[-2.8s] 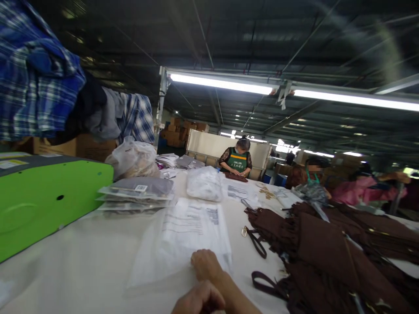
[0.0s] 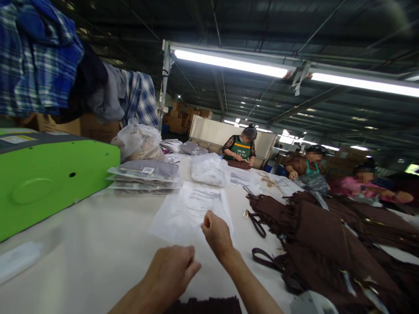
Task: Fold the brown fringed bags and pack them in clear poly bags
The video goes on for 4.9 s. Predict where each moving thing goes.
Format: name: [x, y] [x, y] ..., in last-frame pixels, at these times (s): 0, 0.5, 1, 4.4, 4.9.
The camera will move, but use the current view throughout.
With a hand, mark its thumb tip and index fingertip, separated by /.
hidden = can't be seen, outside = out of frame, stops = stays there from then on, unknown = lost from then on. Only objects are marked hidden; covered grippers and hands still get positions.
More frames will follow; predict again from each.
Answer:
large frosted poly bag with printed text: [190, 215] [195, 224] [190, 230] hidden [181, 265]
left hand: [193, 259]/[188, 264] [159, 227]/[168, 229] [149, 213]/[148, 215] unknown
right hand: [208, 225]/[206, 226] [216, 240]/[211, 243] [234, 235]/[238, 233] unknown

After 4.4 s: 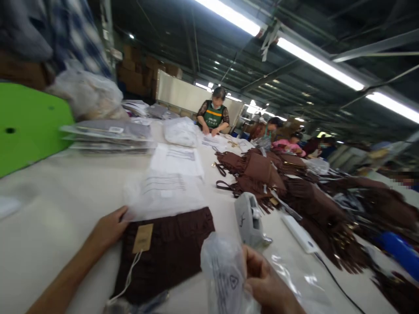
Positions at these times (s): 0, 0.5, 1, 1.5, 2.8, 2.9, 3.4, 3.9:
small clear plastic bag with warning print: [226, 275] [184, 249] [175, 246] [177, 243] [179, 246] stops
right hand: [245, 288]/[245, 277] [189, 251]/[191, 254] unknown

